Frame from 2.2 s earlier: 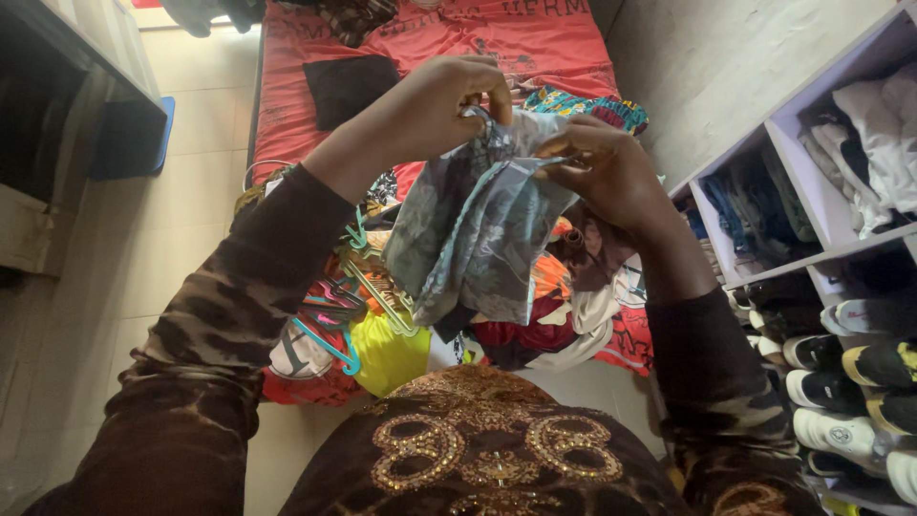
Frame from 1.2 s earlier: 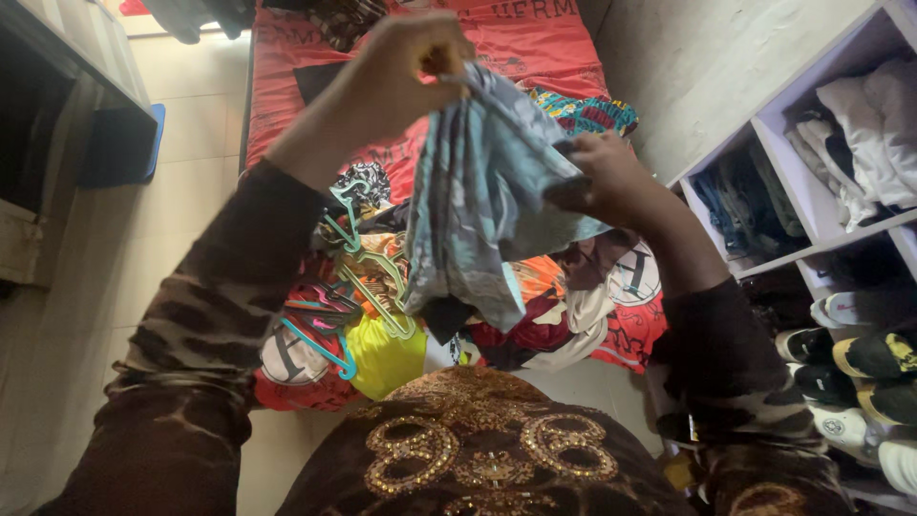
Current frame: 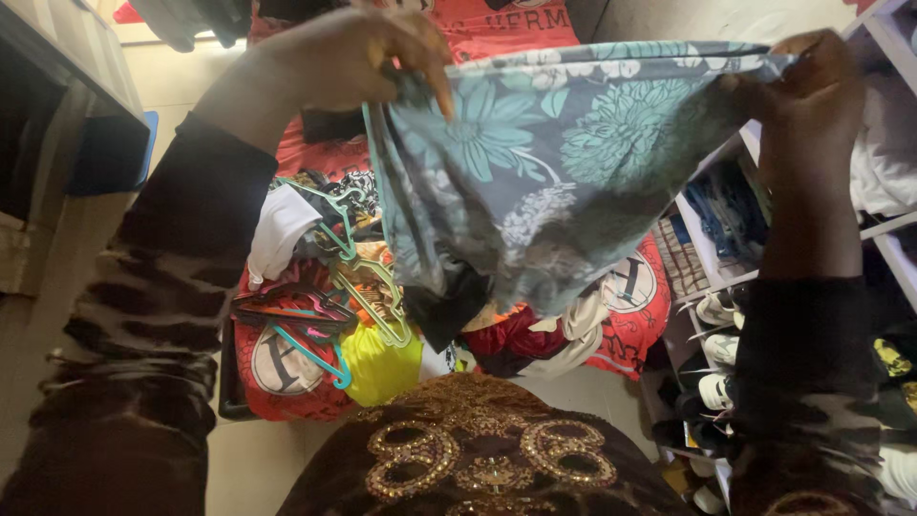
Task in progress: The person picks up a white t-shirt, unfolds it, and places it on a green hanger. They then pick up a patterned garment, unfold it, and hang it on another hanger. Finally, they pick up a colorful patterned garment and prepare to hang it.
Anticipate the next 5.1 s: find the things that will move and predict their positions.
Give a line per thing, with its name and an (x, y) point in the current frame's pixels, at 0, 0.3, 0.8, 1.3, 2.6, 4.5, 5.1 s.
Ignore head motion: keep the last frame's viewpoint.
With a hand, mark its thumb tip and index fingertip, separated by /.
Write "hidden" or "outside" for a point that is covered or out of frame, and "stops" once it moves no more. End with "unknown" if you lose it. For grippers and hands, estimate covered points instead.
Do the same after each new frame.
grey-blue floral garment: (537, 165) (577, 180) (562, 183) (511, 182) (478, 162) (515, 158) (522, 145)
left hand: (403, 101)/(437, 100) (427, 170)/(495, 147) (465, 155)/(545, 113) (487, 104)/(505, 28) (493, 75)/(505, 28) outside (513, 21)/(519, 13)
right hand: (730, 76)/(761, 59) (740, 55)/(779, 29) (718, 58)/(751, 56) (608, 114)/(629, 102) (549, 98)/(575, 65) (603, 19)/(587, 18) (567, 112)/(576, 58)

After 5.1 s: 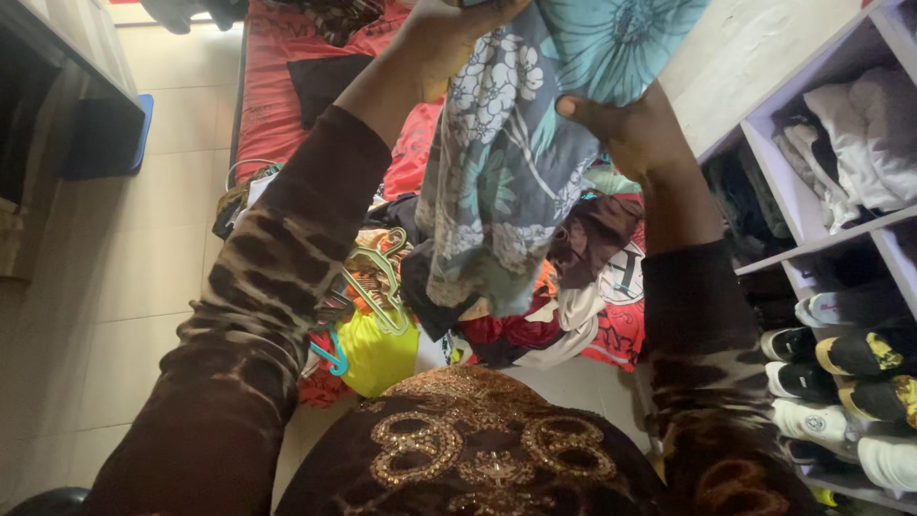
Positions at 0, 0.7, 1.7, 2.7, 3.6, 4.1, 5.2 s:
grey-blue floral garment: (523, 136) (512, 144) (279, 164) (239, 119) (323, 166) (440, 214) (454, 208)
light green plastic hanger: (377, 288) (377, 288) (377, 288) (401, 258) (449, 192) (534, 107) (475, 117)
left hand: (516, 7)/outside (468, 120)/(475, 93) (259, 149)/(256, 134) (234, 141)/(231, 129) (307, 174)/(309, 147) (422, 166)/(425, 190) (466, 121)/(469, 128)
right hand: (570, 103)/(580, 47) (542, 94)/(543, 76) (427, 217)/(425, 219) (406, 278)/(417, 273) (488, 215)/(486, 203) (609, 172)/(610, 158) (585, 172)/(578, 151)

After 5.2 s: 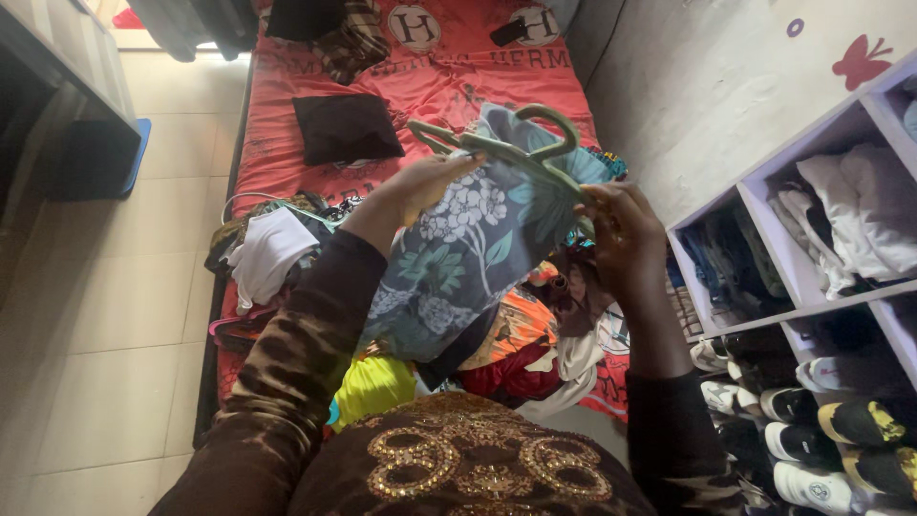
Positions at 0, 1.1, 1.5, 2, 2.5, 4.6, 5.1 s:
grey-blue floral garment: (466, 236) (477, 201) (481, 198) (488, 210) (509, 213) (450, 167) (453, 185)
light green plastic hanger: (519, 158) (492, 165) (496, 155) (497, 154) (502, 173) (441, 214) (458, 203)
left hand: (482, 157)/(482, 163) (455, 153)/(463, 131) (451, 162)/(455, 133) (411, 171)/(418, 154) (474, 144)/(463, 41) unknown
right hand: (594, 208)/(587, 188) (535, 210)/(568, 192) (547, 204)/(555, 179) (555, 187)/(567, 171) (573, 192)/(581, 181) (505, 225)/(490, 204) (534, 216)/(524, 196)

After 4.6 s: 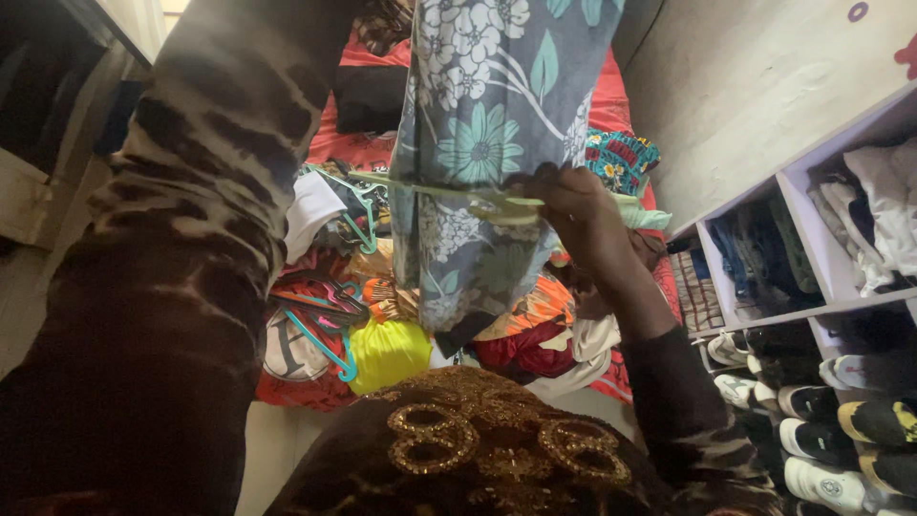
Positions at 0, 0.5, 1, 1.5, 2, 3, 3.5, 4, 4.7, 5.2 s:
grey-blue floral garment: (487, 151) (485, 169) (508, 229) (549, 206) (561, 202) (569, 175) (533, 185) (556, 178) (503, 153) (484, 177)
light green plastic hanger: (480, 198) (500, 186) (586, 94) (616, 69) (667, 52) (742, 72) (585, 71) (627, 60) (682, 110) (621, 101)
right hand: (539, 214)/(526, 191) (571, 207)/(563, 185) (663, 126)/(667, 109) (692, 92)/(700, 58) (741, 86)/(741, 64) (755, 72)/(764, 61) (627, 93)/(625, 84) (685, 78)/(689, 71) (693, 54)/(689, 60) (639, 92)/(635, 86)

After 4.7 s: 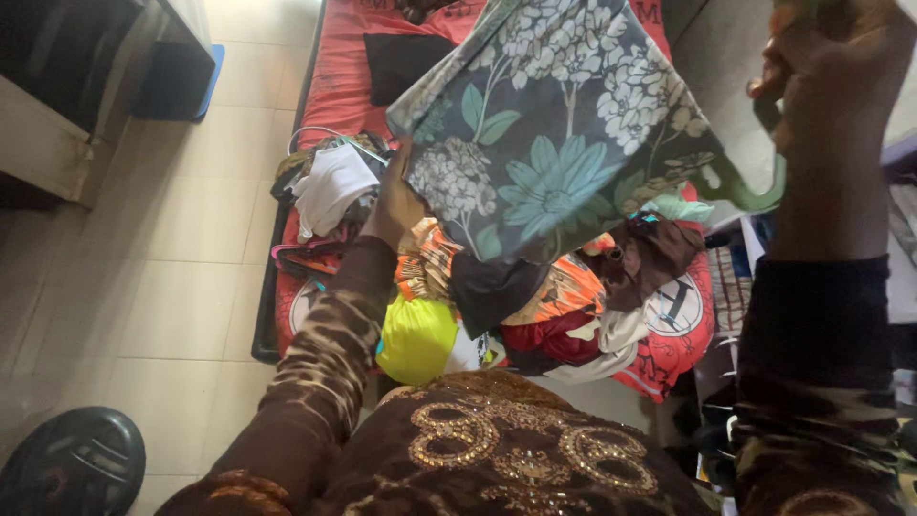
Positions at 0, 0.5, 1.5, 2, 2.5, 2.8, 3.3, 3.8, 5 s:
grey-blue floral garment: (552, 136) (535, 162) (456, 232) (458, 243) (456, 237) (458, 245) (453, 249) (443, 252) (443, 252)
light green plastic hanger: (767, 100) (696, 85) (548, 170) (537, 193) (535, 200) (536, 201) (533, 213) (512, 274) (512, 274)
left hand: (410, 146)/(438, 142) (438, 198)/(450, 192) (390, 215)/(384, 218) (395, 212)/(385, 209) (504, 192)/(486, 167) (485, 198)/(461, 181) (486, 197)/(465, 175) (508, 208)/(506, 183) (510, 203)/(505, 181)
right hand: (783, 34)/(777, 41) (707, 75)/(703, 68) (563, 184)/(561, 184) (547, 210)/(544, 208) (542, 218)/(542, 217) (543, 219)/(541, 221) (541, 231)/(539, 234) (571, 204)/(572, 203) (589, 179)/(584, 181)

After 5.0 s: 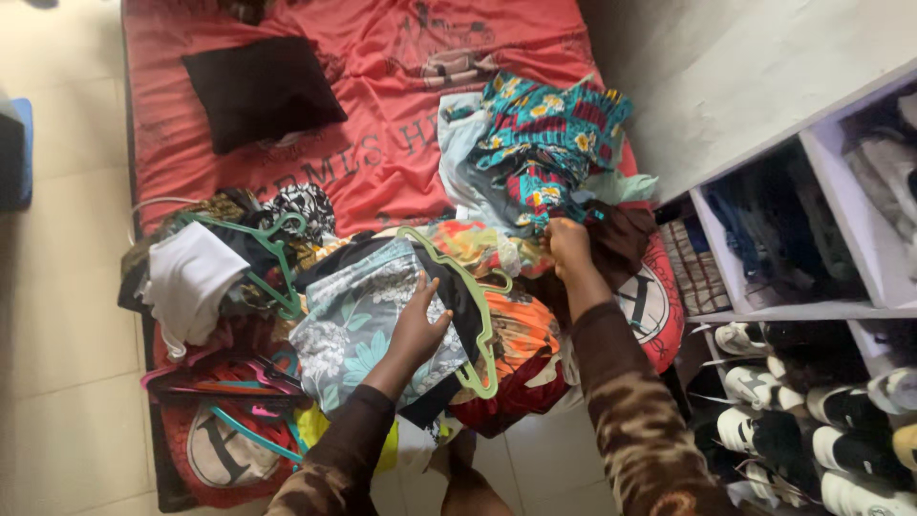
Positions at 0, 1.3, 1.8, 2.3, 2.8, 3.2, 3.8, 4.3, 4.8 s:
teal patterned garment with yellow flowers: (552, 140) (589, 303) (500, 277) (436, 291) (451, 344) (489, 366) (564, 295) (827, 272) (758, 292)
left hand: (450, 315)/(435, 278) (440, 316)/(476, 299) (275, 275)/(325, 236) (237, 308)/(287, 261) (209, 346)/(262, 294) (278, 346)/(340, 283) (637, 300)/(602, 250) outside/(827, 397) (711, 388)/(701, 254)
right hand: (550, 224)/(544, 229) outside (898, 336)/(868, 285) (716, 433)/(705, 382) outside/(678, 483) outside (707, 445)/(719, 361) outside (908, 315)/(877, 256)

